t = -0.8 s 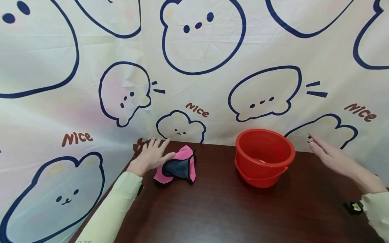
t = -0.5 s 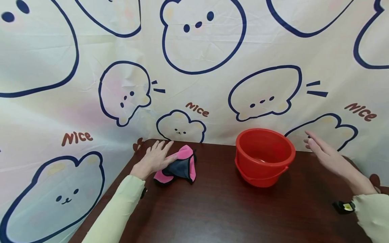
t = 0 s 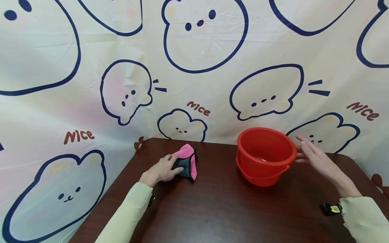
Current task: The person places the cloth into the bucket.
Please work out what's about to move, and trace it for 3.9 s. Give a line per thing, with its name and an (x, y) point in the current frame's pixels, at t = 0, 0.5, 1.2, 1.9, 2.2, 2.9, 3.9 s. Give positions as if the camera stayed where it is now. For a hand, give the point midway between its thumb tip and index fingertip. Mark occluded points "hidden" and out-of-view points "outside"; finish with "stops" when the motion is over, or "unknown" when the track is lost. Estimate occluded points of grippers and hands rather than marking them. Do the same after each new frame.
pink and gray cloth: (182, 164) (183, 164) (184, 164) (193, 151) (198, 145) (228, 129) (258, 142)
left hand: (176, 162) (176, 167) (174, 163) (181, 144) (187, 136) (216, 118) (262, 145)
right hand: (293, 141) (285, 145) stops

